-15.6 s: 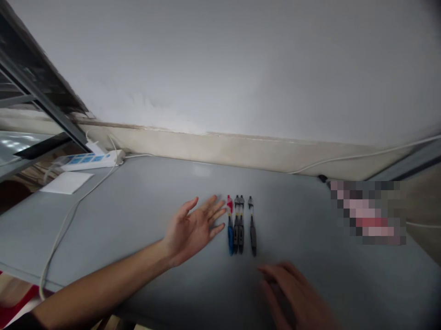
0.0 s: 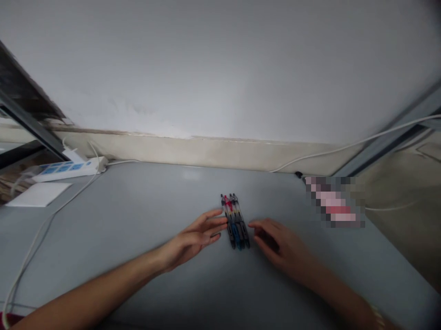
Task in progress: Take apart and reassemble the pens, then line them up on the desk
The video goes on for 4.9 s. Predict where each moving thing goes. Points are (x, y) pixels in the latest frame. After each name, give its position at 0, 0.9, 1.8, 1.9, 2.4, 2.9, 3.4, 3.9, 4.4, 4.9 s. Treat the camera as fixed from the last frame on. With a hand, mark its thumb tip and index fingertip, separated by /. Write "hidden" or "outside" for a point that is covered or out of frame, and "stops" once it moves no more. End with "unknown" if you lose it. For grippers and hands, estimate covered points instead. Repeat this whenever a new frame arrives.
black-grip clear pen: (227, 222) (228, 222) (227, 220) (226, 221) (220, 238) (229, 237) (229, 252) (225, 254) (225, 256) (218, 270)
left hand: (213, 240)/(225, 211) (194, 219)/(203, 215) (205, 242)/(236, 227) (205, 242)/(236, 230) (217, 252)/(235, 252) (222, 278)/(251, 266) (219, 240)/(230, 239) (215, 237)/(229, 252) (214, 240)/(229, 255) (212, 265)/(225, 285)
right hand: (258, 235)/(247, 230) (261, 228)/(253, 227) (264, 273)/(249, 277) (262, 266)/(249, 272) (249, 254)/(242, 254) (237, 275)/(238, 276) (247, 271)/(239, 281) (245, 273)/(239, 288) (253, 279)/(242, 285) (249, 282)/(240, 290)

